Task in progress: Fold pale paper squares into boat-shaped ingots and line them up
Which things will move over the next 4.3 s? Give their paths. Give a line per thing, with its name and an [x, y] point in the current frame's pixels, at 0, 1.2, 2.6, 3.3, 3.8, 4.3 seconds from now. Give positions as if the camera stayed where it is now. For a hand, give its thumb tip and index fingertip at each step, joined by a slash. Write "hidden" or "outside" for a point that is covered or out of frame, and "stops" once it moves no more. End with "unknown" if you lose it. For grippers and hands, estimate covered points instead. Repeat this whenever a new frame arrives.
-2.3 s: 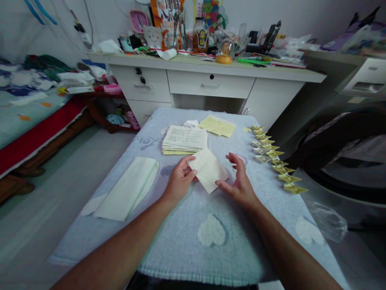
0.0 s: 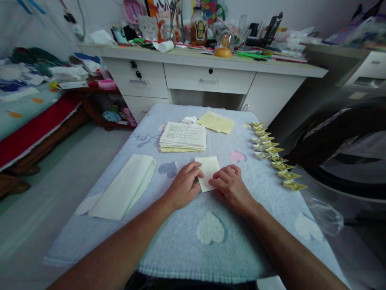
left hand: [195, 184]/[204, 179] [201, 182]/[204, 184] [195, 173]/[199, 159] [200, 188]/[201, 186] [199, 182]/[195, 163] [202, 173]/[200, 162]
right hand: [215, 187]/[210, 185] [216, 197]/[213, 192] [211, 194]/[210, 195] [213, 187]/[216, 190] [218, 190]/[217, 191] [211, 189]/[210, 193]

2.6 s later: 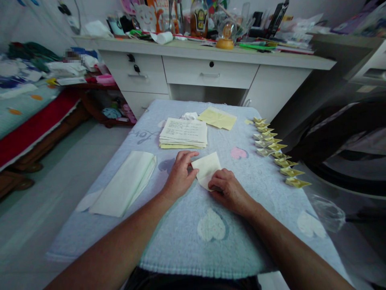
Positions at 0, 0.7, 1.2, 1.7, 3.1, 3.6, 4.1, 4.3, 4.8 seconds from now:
left hand: [195, 170]/[199, 155] [201, 185]/[202, 182] [200, 179]/[195, 159] [203, 170]/[200, 159] [204, 179]/[208, 165] [200, 173]/[204, 160] [200, 168]/[199, 159] [200, 170]/[199, 162] [202, 172]/[200, 159]
right hand: [212, 191]/[211, 191] [214, 184]/[218, 187] [219, 187]/[218, 188] [212, 186]/[211, 189] [217, 179]/[214, 179] [217, 180]/[214, 181] [214, 186]/[210, 188] [215, 194]/[207, 189] [211, 194]/[209, 194]

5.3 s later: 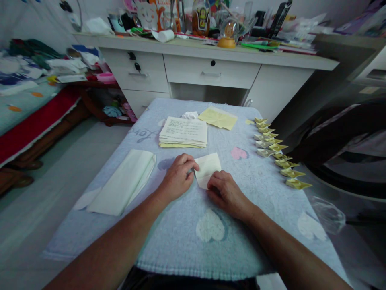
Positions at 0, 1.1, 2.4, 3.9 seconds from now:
left hand: [190, 174]/[199, 170] [197, 182]/[199, 181] [200, 178]/[200, 177] [198, 177]/[206, 167]
right hand: [211, 191]/[210, 193] [212, 181]/[217, 186] [215, 179]/[217, 177] [208, 191]/[201, 183]

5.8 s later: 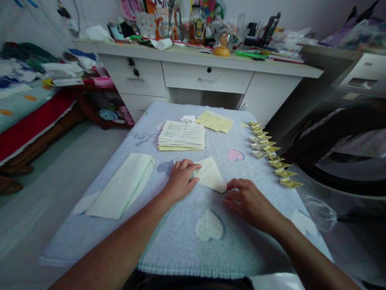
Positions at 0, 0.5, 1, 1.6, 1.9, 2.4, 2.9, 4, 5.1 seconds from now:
pale cream folded paper sheet: [209, 175] [207, 175] [207, 168] [208, 180] [206, 182] [205, 182] stops
left hand: [196, 179]/[201, 167] [197, 178]/[196, 153] [201, 170]/[196, 159] [200, 171]/[200, 160] [201, 172]/[201, 162] [200, 175]/[201, 168] [201, 176]/[206, 172] stops
right hand: [225, 200]/[224, 199] [214, 171]/[219, 150] [215, 166]/[217, 166] [216, 169]/[216, 162] [212, 173]/[215, 166] [213, 173]/[214, 165] [213, 174]/[208, 171] [210, 181]/[206, 179] [210, 181]/[205, 178]

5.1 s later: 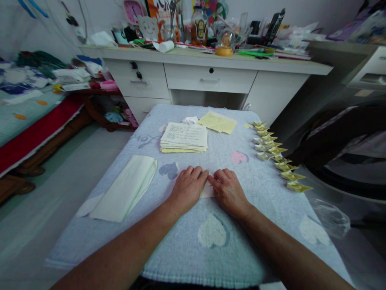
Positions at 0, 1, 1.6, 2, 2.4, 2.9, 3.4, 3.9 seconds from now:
right hand: [213, 184]/[208, 180] [214, 189]/[209, 181] [214, 197]/[208, 183] [213, 197]/[207, 184] [213, 197]/[207, 184] [213, 196]/[207, 184] stops

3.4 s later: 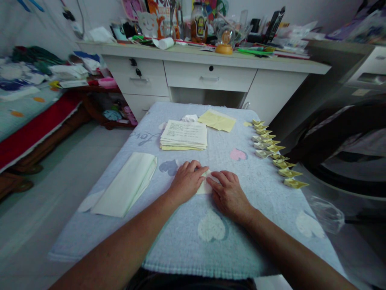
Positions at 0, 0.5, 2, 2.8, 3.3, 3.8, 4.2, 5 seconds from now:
left hand: [203, 178]/[209, 168] [204, 178]/[208, 169] [201, 181]/[209, 171] [205, 194]/[207, 183] [202, 185]/[202, 189] [202, 184]/[199, 186] [198, 182]/[195, 185] [195, 181]/[190, 183]
right hand: [215, 191]/[206, 180] [215, 191]/[205, 179] [219, 195]/[213, 181] [215, 189]/[211, 184] [211, 189]/[209, 186] [213, 183]/[213, 184] [213, 181]/[214, 183] [216, 178]/[221, 181]

